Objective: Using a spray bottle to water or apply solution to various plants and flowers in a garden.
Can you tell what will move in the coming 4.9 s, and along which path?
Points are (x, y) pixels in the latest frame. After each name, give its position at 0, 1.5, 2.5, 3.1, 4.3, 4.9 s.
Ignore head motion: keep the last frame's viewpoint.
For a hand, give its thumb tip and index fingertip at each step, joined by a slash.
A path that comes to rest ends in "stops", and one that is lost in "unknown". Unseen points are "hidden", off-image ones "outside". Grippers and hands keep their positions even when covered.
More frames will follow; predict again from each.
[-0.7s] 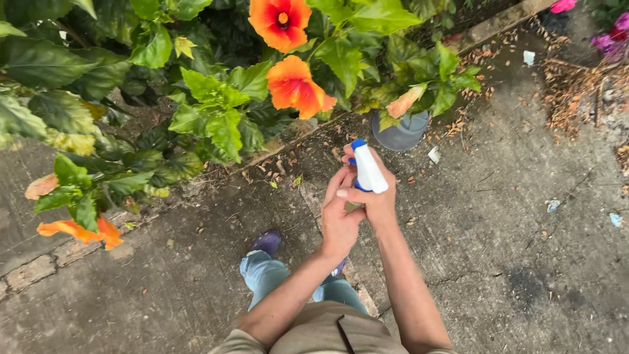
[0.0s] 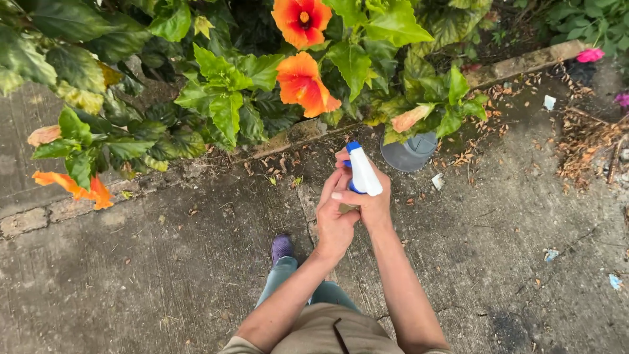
white and blue spray bottle: (363, 173) (394, 168) (355, 176) (349, 169) (341, 166) (342, 164)
left hand: (357, 210)/(352, 171) (395, 201)/(382, 170) (355, 199)/(349, 179) (348, 184)/(344, 167) (340, 175)/(337, 165) (340, 174)/(339, 166)
right hand: (335, 193)/(343, 154) (377, 188)/(377, 159) (340, 189)/(342, 168) (334, 179)/(336, 161) (331, 175)/(335, 165) (332, 172)/(337, 163)

